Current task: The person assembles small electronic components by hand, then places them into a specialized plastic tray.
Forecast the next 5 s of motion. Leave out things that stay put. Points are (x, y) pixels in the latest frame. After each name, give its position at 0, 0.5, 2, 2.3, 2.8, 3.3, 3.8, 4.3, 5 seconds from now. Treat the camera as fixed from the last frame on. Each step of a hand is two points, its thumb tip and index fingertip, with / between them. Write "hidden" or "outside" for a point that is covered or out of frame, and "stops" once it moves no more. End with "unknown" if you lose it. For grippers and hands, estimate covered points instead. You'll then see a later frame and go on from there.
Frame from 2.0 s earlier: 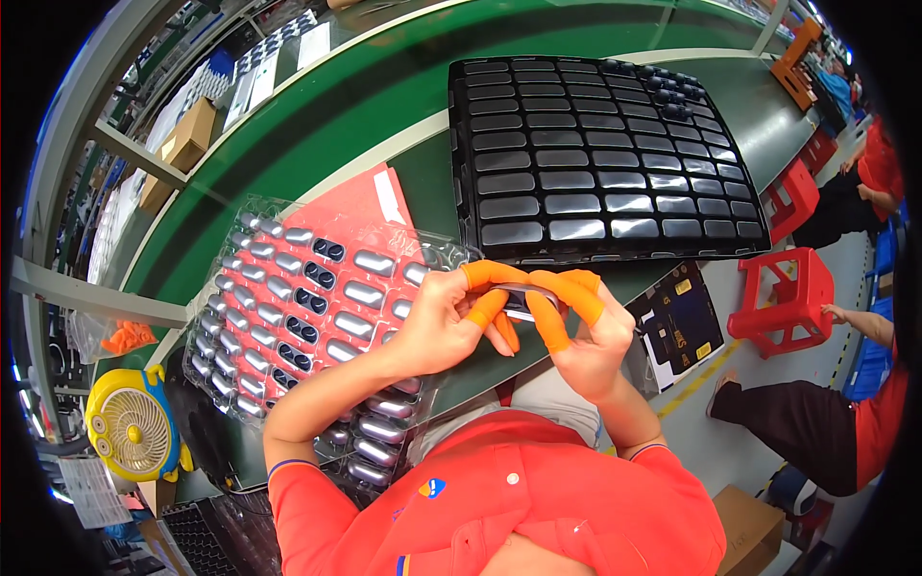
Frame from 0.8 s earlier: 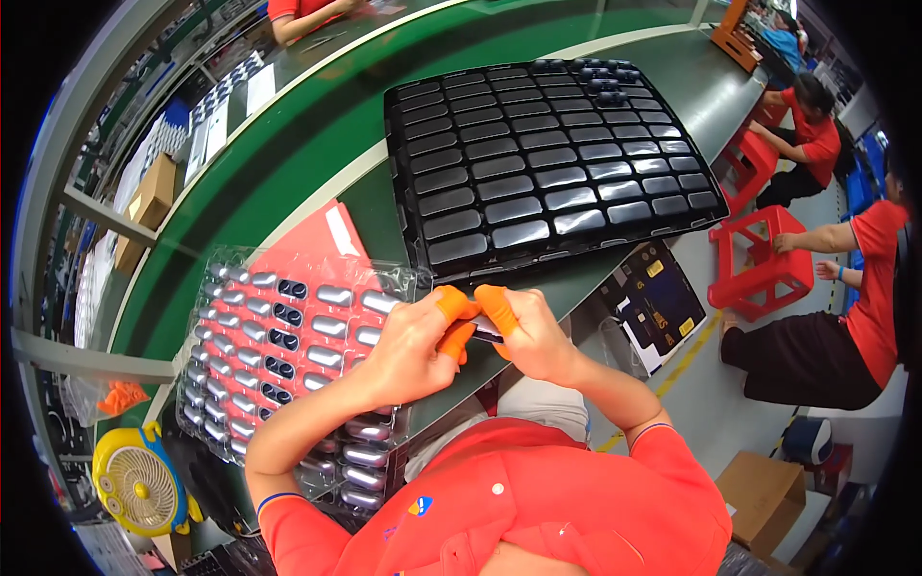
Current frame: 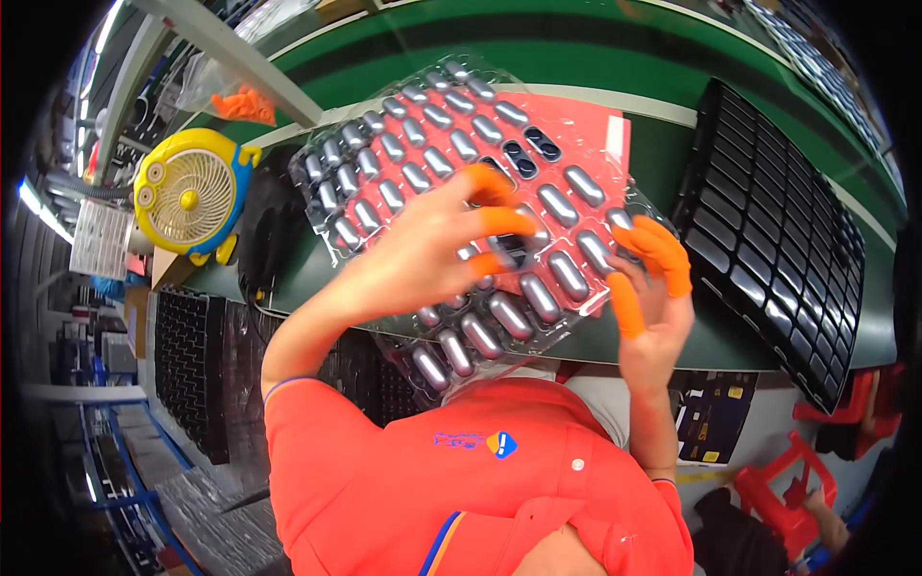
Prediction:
silver earbud case with dark insert: (511, 249) (397, 323) stops
silver oval case shell: (426, 312) (426, 312) (291, 272) (334, 383) (280, 399) (649, 233) (722, 286) (716, 310) (708, 319)
dark two-socket insert: hidden hidden hidden hidden hidden (819, 267) (790, 285) (759, 288) (749, 297)
left hand: (485, 265)/(529, 230) (382, 325)/(400, 306) (296, 282)/(287, 248) (332, 395)/(338, 367) (279, 411)/(283, 379) (591, 249)/(655, 206) (699, 291)/(734, 268) (699, 315)/(729, 291) (691, 321)/(727, 298)
right hand: (630, 275)/(648, 236) (713, 290)/(715, 268) (835, 267)/(843, 254) (847, 246)/(852, 232) (835, 270)/(844, 255) (808, 272)/(821, 257) (786, 278)/(794, 277) (766, 298)/(773, 301) (761, 301)/(764, 283)

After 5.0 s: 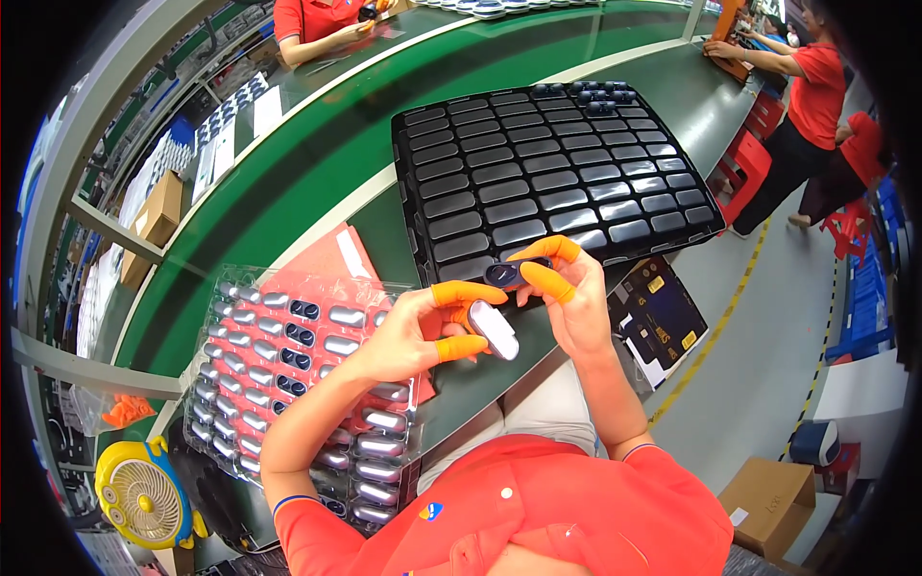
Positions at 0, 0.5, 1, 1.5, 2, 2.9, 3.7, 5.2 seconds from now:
silver oval case shell: (493, 330) (501, 338) (478, 303) (466, 296) (477, 312) (488, 319) (479, 324) (481, 322)
dark two-socket insert: (516, 274) (518, 261) (500, 288) (488, 283) (475, 307) (488, 314) hidden (483, 327)
left hand: (481, 345)/(498, 295) (490, 351)/(507, 306) (470, 318)/(476, 274) (466, 321)/(468, 275) (471, 334)/(477, 283) (475, 336)/(482, 296) (470, 329)/(472, 311) (469, 320)/(474, 303)
right hand: (526, 266)/(521, 247) (515, 267)/(510, 235) (514, 296)/(522, 275) (500, 300)/(511, 277) (499, 310)/(502, 289) (507, 314)/(508, 295) (482, 323)/(484, 293) (484, 314)/(475, 318)

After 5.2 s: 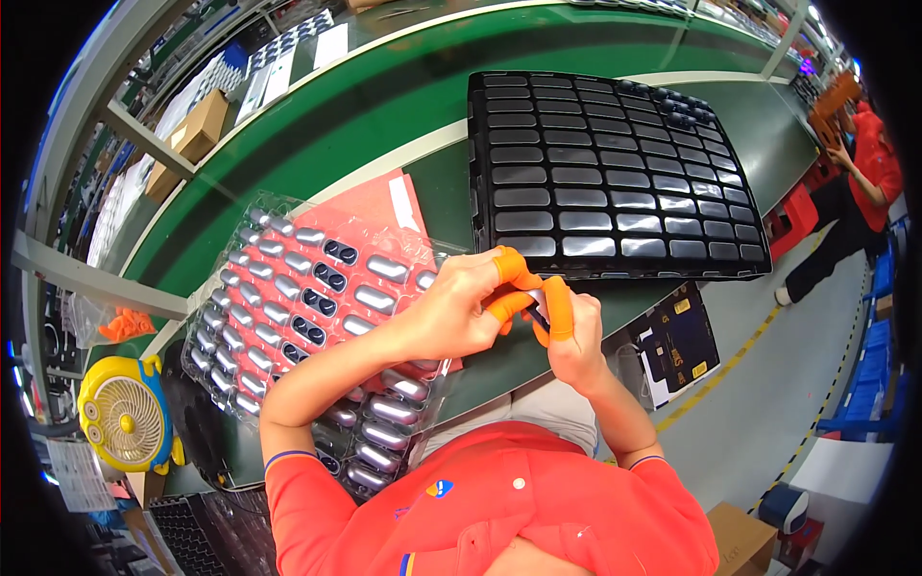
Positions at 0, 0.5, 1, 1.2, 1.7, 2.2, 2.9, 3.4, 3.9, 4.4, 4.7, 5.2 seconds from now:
silver oval case shell: (536, 307) (526, 291) (318, 449) (331, 439) stops
dark two-socket insert: (537, 312) (525, 288) (318, 449) (331, 439) stops
silver oval case shell: (341, 416) (341, 416) (341, 416) (341, 416) (316, 409) (473, 269) (532, 272) (526, 272) (529, 295) (533, 285) stops
dark two-socket insert: hidden hidden hidden hidden (691, 118) (638, 174) (561, 248) (551, 253) (571, 264) (553, 261) (546, 264) (536, 281)
left hand: (523, 302)/(533, 285) (511, 315)/(524, 256) (317, 458)/(317, 431) (320, 435)/(320, 414) (314, 426)/(312, 396) (459, 292)/(474, 245) (513, 266)/(531, 235) (510, 286)/(523, 231) (520, 313)/(544, 259) (523, 299)/(533, 252) stops
right hand: (541, 299)/(526, 300) (542, 297)/(539, 264) (559, 280)/(553, 257) (563, 278)/(557, 260) (685, 123)/(687, 111) (628, 175)/(633, 157) (578, 255)/(575, 233) (560, 267)/(565, 241) (586, 253)/(582, 226) (557, 264)/(550, 233) (557, 277)/(561, 244) (553, 290)/(557, 264)

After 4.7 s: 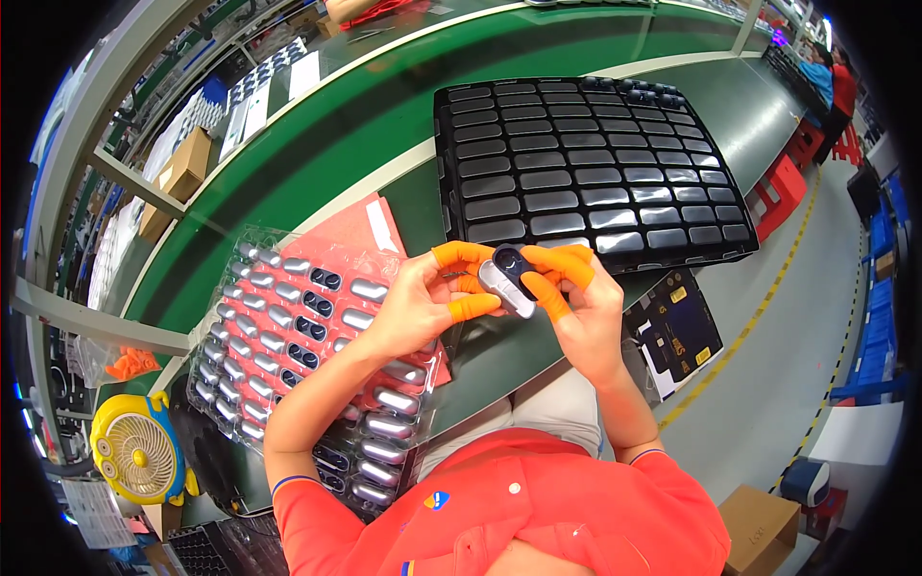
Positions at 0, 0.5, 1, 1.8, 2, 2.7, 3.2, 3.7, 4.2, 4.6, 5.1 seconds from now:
silver oval case shell: (506, 289) (503, 292) (500, 295) (499, 308) (513, 291) (530, 295) (507, 324) (451, 311) (326, 444) (336, 440) (336, 440)
dark two-socket insert: (516, 269) (507, 287) (501, 287) (509, 291) (511, 292) (529, 292) (508, 328) (447, 310) (324, 445) (336, 440) (336, 440)
silver oval case shell: (349, 413) (349, 413) (349, 413) (349, 413) (349, 413) (349, 413) (349, 413) (349, 413) (349, 413) (341, 416) (364, 339)
left hand: (493, 304)/(497, 255) (496, 305)/(496, 258) (488, 305)/(488, 267) (493, 320)/(494, 291) (502, 306)/(504, 283) (498, 304)/(505, 286) (493, 315)/(497, 303) (451, 328)/(459, 278) (327, 451)/(331, 424) (332, 427)/(337, 403) (365, 365)/(372, 318)
right hand: (529, 281)/(528, 248) (525, 295)/(526, 269) (542, 280)/(551, 253) (508, 308)/(513, 281) (526, 288)/(526, 267) (549, 276)/(520, 263) (499, 310)/(496, 319) (479, 302)/(472, 276) (492, 301)/(482, 289) (561, 225)/(557, 215) (630, 100)/(635, 91)

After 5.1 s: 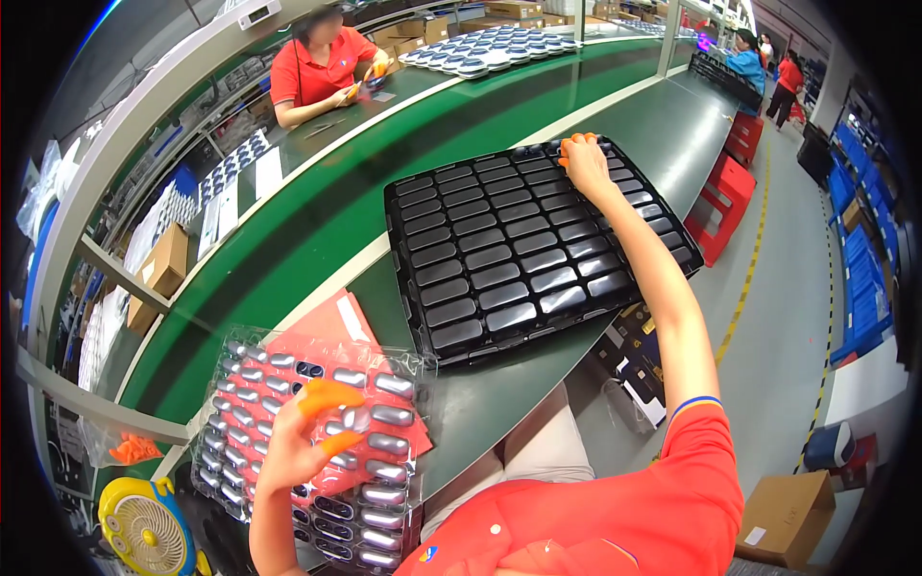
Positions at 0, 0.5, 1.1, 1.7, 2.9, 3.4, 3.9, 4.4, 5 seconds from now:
silver oval case shell: (350, 418) (454, 349) (464, 349) (482, 371) (467, 354) (472, 361) (475, 367) (462, 365) (466, 365)
dark two-socket insert: hidden (543, 290) (465, 335) (491, 334) (470, 349) (466, 359) (470, 363) (466, 364) (460, 366)
left hand: (355, 440)/(354, 399) (448, 362)/(449, 315) (456, 364)/(456, 326) (467, 383)/(474, 340) (459, 366)/(460, 334) (463, 378)/(463, 339) (465, 386)/(465, 348) (462, 376)/(461, 346) (460, 372)/(467, 357)
right hand: (562, 158)/(565, 148) (522, 289)/(519, 269) (491, 336)/(490, 319) (499, 328)/(495, 306) (495, 346)/(491, 332) (496, 354)/(490, 343) (495, 362)/(491, 347) (481, 373)/(482, 346) (484, 364)/(483, 341)

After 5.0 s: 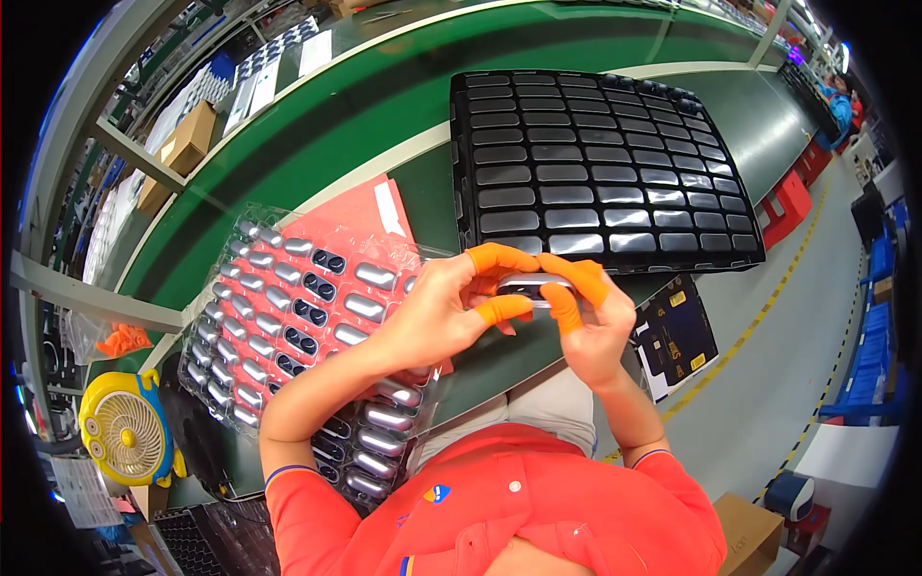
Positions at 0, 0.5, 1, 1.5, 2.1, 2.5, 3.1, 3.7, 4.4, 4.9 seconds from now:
silver oval case shell: (530, 289) (538, 290) (530, 310) (533, 285) (320, 400) (341, 408) stops
dark two-socket insert: (529, 289) (537, 291) (533, 319) (531, 281) (320, 400) (341, 408) stops
silver oval case shell: hidden hidden hidden hidden (344, 366) (341, 375) (448, 249) (512, 256) (510, 256) (520, 293)
dark two-socket insert: hidden hidden hidden hidden hidden hidden (588, 89) (587, 244) (535, 243) (551, 251)
left hand: (510, 295)/(521, 279) (516, 291)/(523, 277) (511, 301)/(511, 280) (500, 280)/(502, 229) (324, 406)/(334, 377) (329, 386)/(339, 362) (432, 267)/(446, 215) (490, 242)/(509, 211) (503, 273)/(506, 214) (507, 310)/(528, 253)
right hand: (540, 292)/(545, 265) (540, 294)/(542, 263) (532, 294)/(514, 303) (534, 277)/(519, 266) (516, 293)/(511, 270) (582, 217)/(577, 205) (587, 101)/(591, 87) (585, 225)/(577, 219) (545, 258)/(548, 233) (565, 246)/(566, 218)

